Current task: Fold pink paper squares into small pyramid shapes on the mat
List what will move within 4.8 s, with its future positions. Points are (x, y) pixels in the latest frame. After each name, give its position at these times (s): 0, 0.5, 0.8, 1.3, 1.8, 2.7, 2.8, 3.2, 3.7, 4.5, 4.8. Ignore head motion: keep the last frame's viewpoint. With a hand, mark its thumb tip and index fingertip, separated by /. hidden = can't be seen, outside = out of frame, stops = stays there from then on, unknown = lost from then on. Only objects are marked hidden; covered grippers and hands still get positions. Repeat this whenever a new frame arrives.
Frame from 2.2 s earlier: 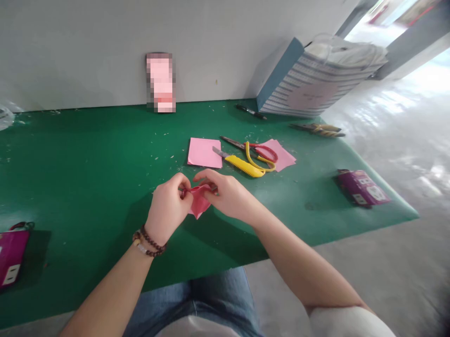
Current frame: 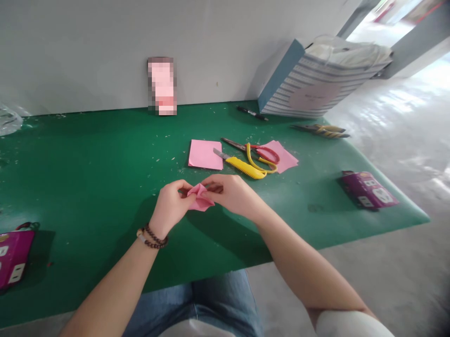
pink folded paper pyramid: (200, 198) (202, 204) (200, 199) (197, 192) (198, 194) (201, 190) (202, 192) (204, 190) (204, 188) (197, 194) (194, 196)
left hand: (197, 194)/(195, 195) (196, 201)/(198, 193) (197, 199)/(197, 193) (195, 190)/(195, 186) (197, 192)/(197, 181) (199, 188)/(195, 199) (200, 187)/(198, 185) (198, 189)/(198, 188) (200, 194)/(201, 183) (194, 190)/(195, 184) (189, 185)/(190, 192)
right hand: (205, 194)/(200, 190) (208, 197)/(202, 196) (204, 196)/(200, 197) (202, 191)/(200, 180) (201, 191)/(197, 186) (206, 188)/(210, 194) (208, 190)/(213, 197) (209, 190)/(201, 178) (207, 191)/(200, 175) (205, 190)/(197, 190) (204, 196)/(201, 198)

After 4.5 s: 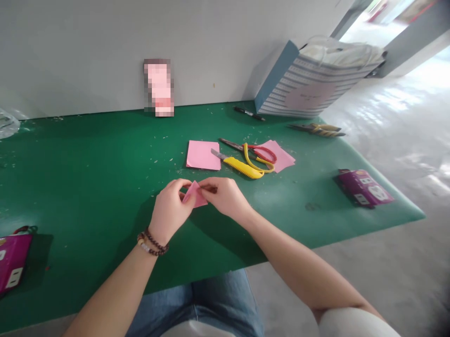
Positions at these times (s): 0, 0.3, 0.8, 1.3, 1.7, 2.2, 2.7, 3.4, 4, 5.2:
pink folded paper pyramid: (195, 195) (192, 196) (191, 191) (182, 183) (168, 172) (170, 171) (175, 164) (170, 163) stops
pink paper square: (204, 155) (204, 155) (204, 155) (204, 155) (204, 155) (204, 155) (204, 155) (202, 156) (197, 226) (193, 222)
left hand: (192, 191)/(194, 185) (187, 186)/(189, 192) (185, 186)/(189, 185) (180, 187)/(180, 172) (160, 174)/(160, 162) (161, 183)/(168, 177) (171, 162)/(177, 157) (175, 174)/(178, 164) (178, 245)/(185, 247) (195, 245)/(199, 228)
right hand: (204, 191)/(195, 190) (203, 197)/(199, 199) (204, 192)/(204, 200) (197, 186)/(196, 191) (189, 171)/(191, 169) (185, 178)/(174, 170) (198, 166)/(195, 161) (202, 155)/(198, 158) (214, 232)/(208, 232) (207, 208)/(207, 214)

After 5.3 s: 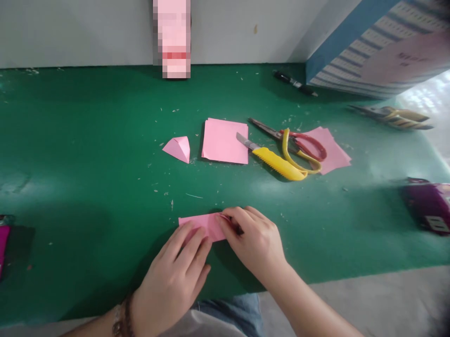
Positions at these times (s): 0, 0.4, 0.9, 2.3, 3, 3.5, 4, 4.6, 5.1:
pink paper square: (203, 227) (203, 227) (204, 227) (205, 230) (206, 231) (205, 228) (206, 231) (208, 232) (205, 240)
left hand: (206, 263)/(212, 239) (205, 261)/(209, 239) (206, 260)/(211, 239) (174, 240)/(205, 224) (180, 237)/(203, 228) (188, 246)/(207, 240) (181, 247)/(202, 243) (191, 248)/(202, 236) (198, 249)/(219, 234)
right hand: (224, 214)/(223, 219) (225, 213)/(221, 207) (225, 214)/(222, 206) (216, 237)/(215, 246) (188, 255)/(185, 251) (225, 232)/(227, 217) (237, 234)/(224, 217) (227, 244)/(224, 226) (230, 254)/(220, 246)

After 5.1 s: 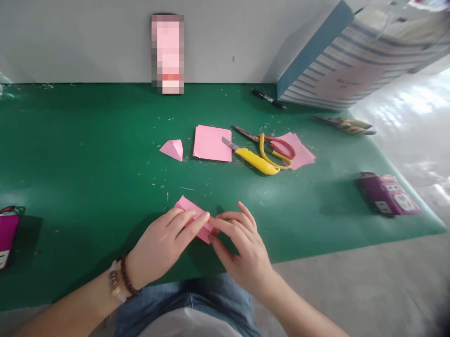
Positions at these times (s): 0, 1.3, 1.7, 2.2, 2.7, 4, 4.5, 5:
left hand: (190, 228)/(207, 215) (183, 235)/(192, 233) (181, 222)/(188, 203) (180, 221)/(192, 209) (178, 218)/(190, 207) (176, 216)/(192, 204) (182, 217)/(192, 206) (181, 217)/(191, 210)
right hand: (217, 231)/(208, 222) (219, 229)/(208, 232) (215, 213)/(209, 211) (210, 208)/(199, 205) (208, 208)/(200, 204) (228, 205)/(225, 200) (229, 211)/(229, 217) (210, 217)/(210, 225)

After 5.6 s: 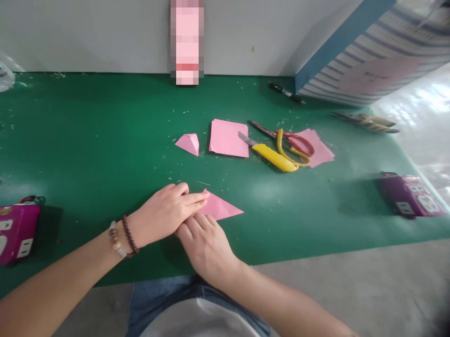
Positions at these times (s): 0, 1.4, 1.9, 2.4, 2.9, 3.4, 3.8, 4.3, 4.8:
pink paper square: (212, 208) (213, 212) (217, 215) (213, 232) (217, 209) (215, 208) stops
left hand: (191, 207)/(206, 201) (192, 220)/(216, 202) (213, 220)/(230, 221) (191, 234)/(198, 240) (202, 220)/(206, 211) (196, 216)/(212, 205) (198, 214)/(215, 202) (203, 212)/(211, 202) (203, 208)/(212, 205)
right hand: (181, 232)/(182, 239) (241, 224)/(244, 214) (237, 233)/(235, 229) (233, 241)/(221, 236) (235, 208)/(229, 202) (234, 207)/(221, 202) (234, 205)/(221, 201) (233, 207)/(223, 202) (213, 216)/(213, 222)

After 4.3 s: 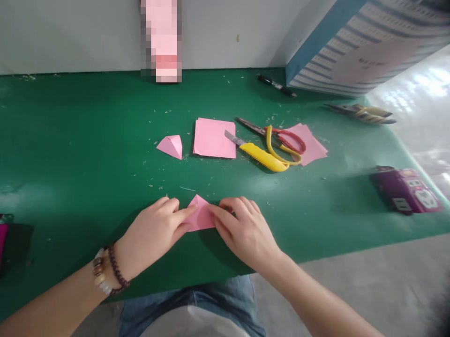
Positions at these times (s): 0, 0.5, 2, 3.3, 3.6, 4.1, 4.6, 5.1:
pink paper square: (200, 215) (198, 215) (200, 217) (200, 218) (207, 220) (198, 236) (200, 223) (198, 222)
left hand: (187, 220)/(196, 209) (186, 217)/(197, 213) (171, 229)/(193, 208) (185, 222)/(196, 203) (190, 228)/(200, 223) (175, 236)/(184, 238) (182, 225)/(185, 214) (180, 227)/(191, 221)
right hand: (218, 215)/(208, 209) (197, 225)/(198, 231) (202, 263)/(195, 250) (224, 228)/(229, 233) (228, 236)/(225, 243) (220, 257)/(214, 246) (216, 221)/(224, 229) (213, 215)/(224, 221)

